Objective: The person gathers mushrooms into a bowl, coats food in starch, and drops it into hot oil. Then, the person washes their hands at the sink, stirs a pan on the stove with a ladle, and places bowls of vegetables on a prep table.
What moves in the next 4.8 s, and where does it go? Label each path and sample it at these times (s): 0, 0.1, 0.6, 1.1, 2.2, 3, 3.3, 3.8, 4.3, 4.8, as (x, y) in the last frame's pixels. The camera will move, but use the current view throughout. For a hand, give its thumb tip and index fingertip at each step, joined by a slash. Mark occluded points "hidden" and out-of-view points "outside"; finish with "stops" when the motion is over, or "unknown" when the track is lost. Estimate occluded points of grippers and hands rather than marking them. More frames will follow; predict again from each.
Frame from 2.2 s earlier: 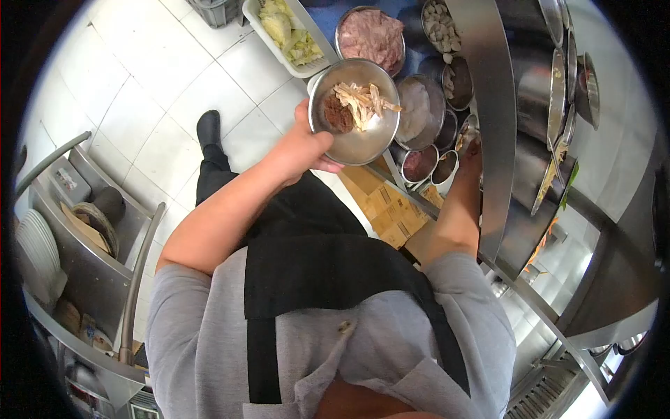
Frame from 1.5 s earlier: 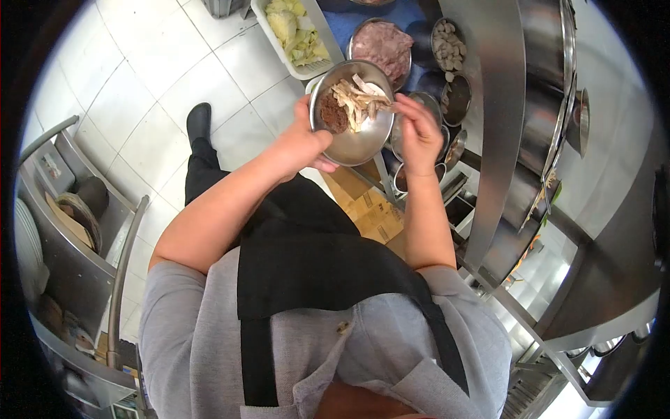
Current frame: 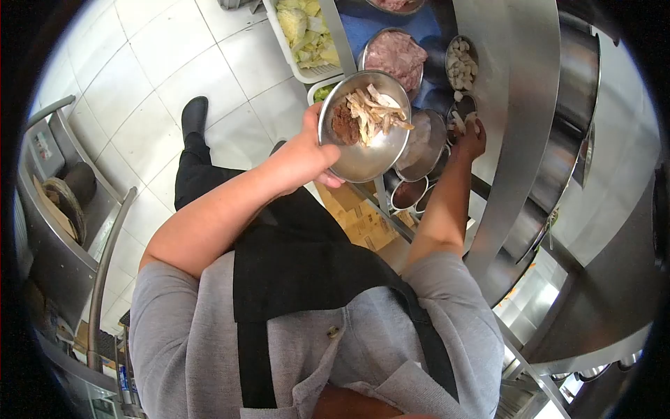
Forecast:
small steel mixing bowl: (364, 126) (365, 126) (367, 128) (360, 121) (357, 113) (358, 112) (363, 110) (356, 97) (359, 96) (364, 100)
handful of thin brownish mushroom slices: (381, 102) (382, 101) (382, 100) (365, 91) (357, 84) (356, 81) (360, 79) (353, 66) (356, 65) (363, 69)
handful of long white mushroom strips: (462, 123) (465, 130) (425, 116) (388, 104) (380, 102) (365, 104) (370, 101) (364, 89) (367, 88) (368, 95)
handful of white button mushrooms: hidden hidden hidden hidden hidden hidden (479, 72) (474, 75) (476, 83) (410, 78)
left hand: (337, 148)/(322, 109) (338, 147)/(322, 107) (340, 149)/(323, 103) (336, 144)/(317, 104) (334, 134)/(318, 98) (331, 139)/(314, 95) (337, 137)/(313, 98) (330, 126)/(310, 86) (331, 123)/(313, 83) (338, 124)/(318, 83)
right hand: (464, 122)/(470, 117) (472, 126)/(480, 125) (435, 113)/(441, 97) (398, 106)/(396, 88) (428, 101)/(429, 83) (470, 79)/(474, 75) (468, 67)/(478, 76) (467, 77)/(474, 74) (489, 81)/(483, 71) (403, 85)/(401, 65)

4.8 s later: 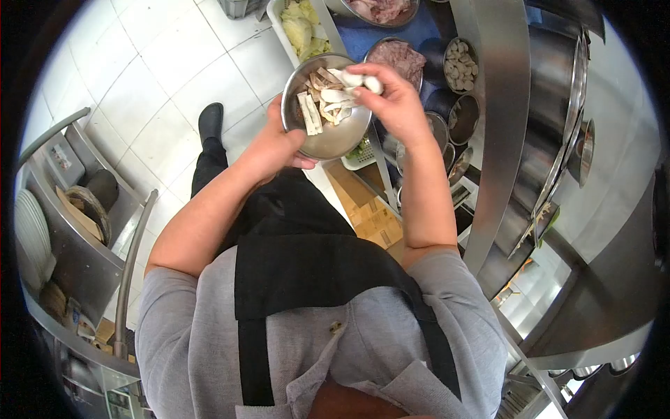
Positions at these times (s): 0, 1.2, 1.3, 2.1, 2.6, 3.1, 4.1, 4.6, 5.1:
small steel mixing bowl: (327, 107) (324, 111) (324, 114) (358, 135) (353, 138) (353, 140) (365, 142) (456, 274) (503, 332)
handful of long white mushroom strips: (330, 102) (329, 110) (326, 112) (364, 136) (360, 133) (361, 136) (370, 140) (462, 269) (508, 327)
handful of white button mushrooms: (361, 82) (321, 83) (336, 84) (357, 104) (341, 109) (343, 109) (356, 111) (472, 271) (534, 330)
handful of small pale food pieces: hidden hidden hidden hidden hidden hidden (451, 157) (545, 262) (593, 176)
left hand: (302, 132)/(287, 96) (300, 137)/(293, 110) (301, 140)/(295, 111) (332, 174)/(331, 144) (333, 176)/(325, 143) (326, 182)/(326, 151) (342, 189)/(339, 156) (421, 317)/(429, 276) (458, 378)/(473, 341)
right hand: (356, 90)/(352, 71) (407, 77)/(411, 65) (359, 97)/(362, 84) (467, 157)/(467, 152) (441, 120)/(438, 118) (443, 131)/(441, 128) (468, 152)/(458, 144) (558, 257)/(559, 252) (617, 107)/(606, 86)

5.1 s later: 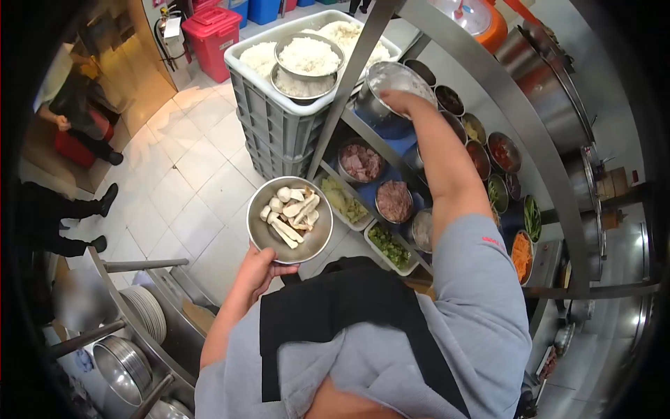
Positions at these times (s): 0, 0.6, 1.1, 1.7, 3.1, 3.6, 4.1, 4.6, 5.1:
small steel mixing bowl: (290, 220) (311, 186) (326, 180) (334, 174) (318, 157) (305, 162) (450, 277) (527, 338) (559, 319)
handful of long white mushroom strips: (293, 218) (312, 186) (327, 180) (336, 174) (321, 159) (313, 170) (450, 282) (522, 342) (555, 322)
handful of white button mushrooms: (280, 200) (301, 167) (319, 161) (328, 155) (308, 142) (317, 142) (470, 258) (537, 325) (564, 310)
handful of small pale food pieces: (371, 143) (387, 96) (378, 109) (381, 107) (397, 100) (442, 169) (535, 370) (549, 401) (572, 389)
left hand: (276, 251)/(276, 227) (299, 215)/(302, 197) (315, 208)/(316, 192) (322, 197)/(322, 183) (306, 179)/(311, 166) (273, 175)/(291, 174) (413, 287)/(421, 287) (525, 340)/(520, 343) (563, 318)/(558, 320)
right hand: (376, 97)/(378, 96) (392, 102)/(381, 91) (387, 114)/(373, 105) (382, 111)/(373, 96) (395, 96)/(396, 83) (450, 165)/(449, 156) (543, 373)/(546, 360) (553, 404)/(556, 397) (576, 391)/(577, 387)

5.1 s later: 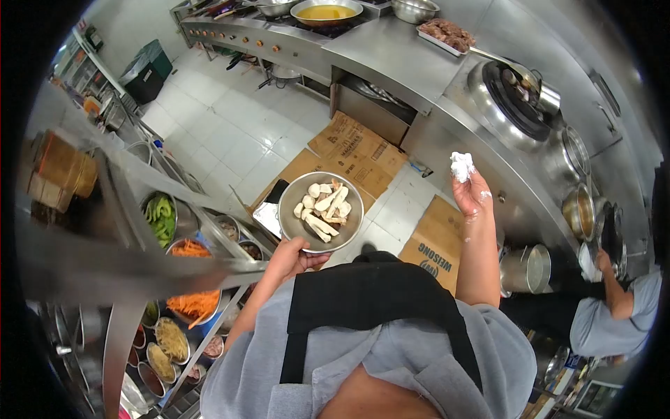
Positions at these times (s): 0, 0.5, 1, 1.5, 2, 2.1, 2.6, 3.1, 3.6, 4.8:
small steel mixing bowl: (320, 213) (299, 147) (326, 60) (353, 31) stops
handful of long white mushroom strips: (327, 212) (303, 147) (329, 64) (355, 34) stops
handful of white button mushrooms: (310, 197) (288, 140) (319, 56) (348, 29) stops
handful of small pale food pieces: (462, 167) (407, 56) (404, 21) (395, 12) (364, 2) (361, 3) outside outside outside (368, 3)
left hand: (308, 238)/(316, 228) (302, 163)/(305, 161) (320, 63)/(323, 64) (345, 25)/(340, 34) (280, 43)/(281, 47) (274, 41)/(274, 45) (272, 41)/(270, 43) (272, 43)/(274, 43) (267, 60)/(264, 62) (336, 24)/(336, 34)
right hand: (471, 159)/(466, 153) (413, 53)/(404, 49) (408, 18)/(402, 15) (398, 10)/(394, 9) outside (363, 1)/(361, 0) outside outside outside outside

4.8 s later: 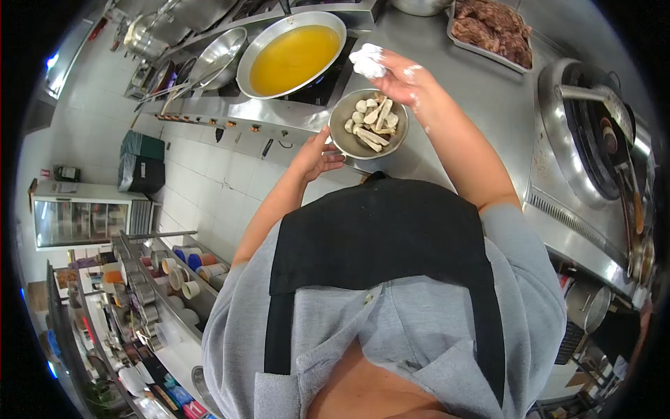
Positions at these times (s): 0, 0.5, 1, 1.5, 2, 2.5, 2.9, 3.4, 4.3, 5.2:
small steel mixing bowl: (368, 125) (369, 125) (280, 148) (219, 228) (218, 245) (208, 204) (211, 178) (215, 188) (220, 184) (220, 191)
handful of long white mushroom strips: (374, 126) (375, 126) (289, 146) (225, 224) (222, 240) (212, 203) (217, 179) (224, 191) (226, 184) (225, 190)
handful of white button mushrooms: (359, 112) (359, 114) (271, 141) (210, 226) (208, 245) (199, 208) (204, 182) (208, 192) (212, 190) (212, 196)
handful of small pale food pieces: (367, 61) (358, 50) (298, 43) (262, 54) (260, 53) (210, 76) (201, 165) (204, 182) (270, 63) (270, 65)
left hand: (327, 125)/(335, 134) (350, 136)/(354, 131) (265, 171)/(272, 158) (223, 246)/(223, 237) (227, 263)/(228, 259) (212, 221)/(211, 213) (212, 195)/(211, 186) (218, 204)/(215, 195) (221, 204)/(219, 195) (222, 211)/(219, 201)
right hand: (374, 50)/(362, 46) (363, 38)/(351, 35) (300, 33)/(295, 32) (260, 47)/(260, 45) (255, 52)/(255, 48) (211, 70)/(207, 72) (203, 167)/(198, 167) (196, 176)/(198, 181) (270, 63)/(263, 60) (272, 63)/(263, 60)

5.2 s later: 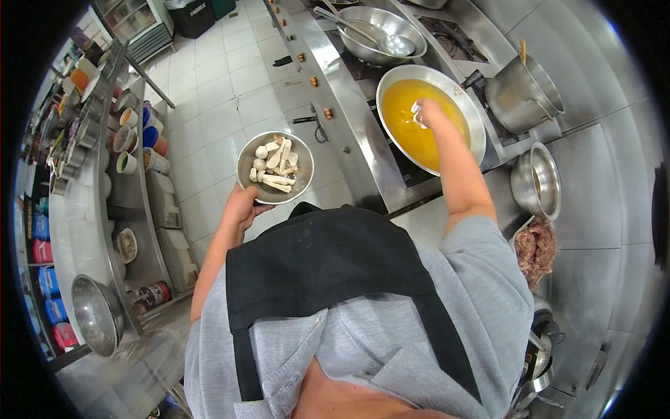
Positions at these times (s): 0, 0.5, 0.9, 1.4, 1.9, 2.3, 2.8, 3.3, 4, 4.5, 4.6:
small steel mixing bowl: (274, 168) (272, 170) (269, 172) (267, 171) (254, 166) (258, 115) (267, 64) (262, 3) outside outside outside
handful of long white mushroom strips: (277, 169) (277, 171) (273, 173) (274, 168) (259, 164) (263, 113) (273, 64) (265, 2) outside outside outside
handful of white button mushrooms: (260, 159) (258, 161) (254, 165) (252, 170) (240, 168) (244, 115) (257, 62) outside outside outside outside
handful of small pale food pieces: (419, 113) (431, 105) (424, 124) hidden hidden hidden hidden hidden hidden hidden hidden
left hand: (260, 191)/(259, 169) (259, 191)/(258, 173) (257, 194)/(256, 178) (271, 193)/(261, 184) (263, 191)/(247, 180) (264, 134)/(252, 128) (274, 76)/(263, 76) (258, 8)/(255, 9) outside outside outside
right hand: (421, 114)/(418, 100) (432, 106)/(430, 93) (434, 99)/(435, 87) (454, 64)/(444, 61) (430, 49)/(420, 46) (403, 20)/(395, 19) outside outside outside outside outside

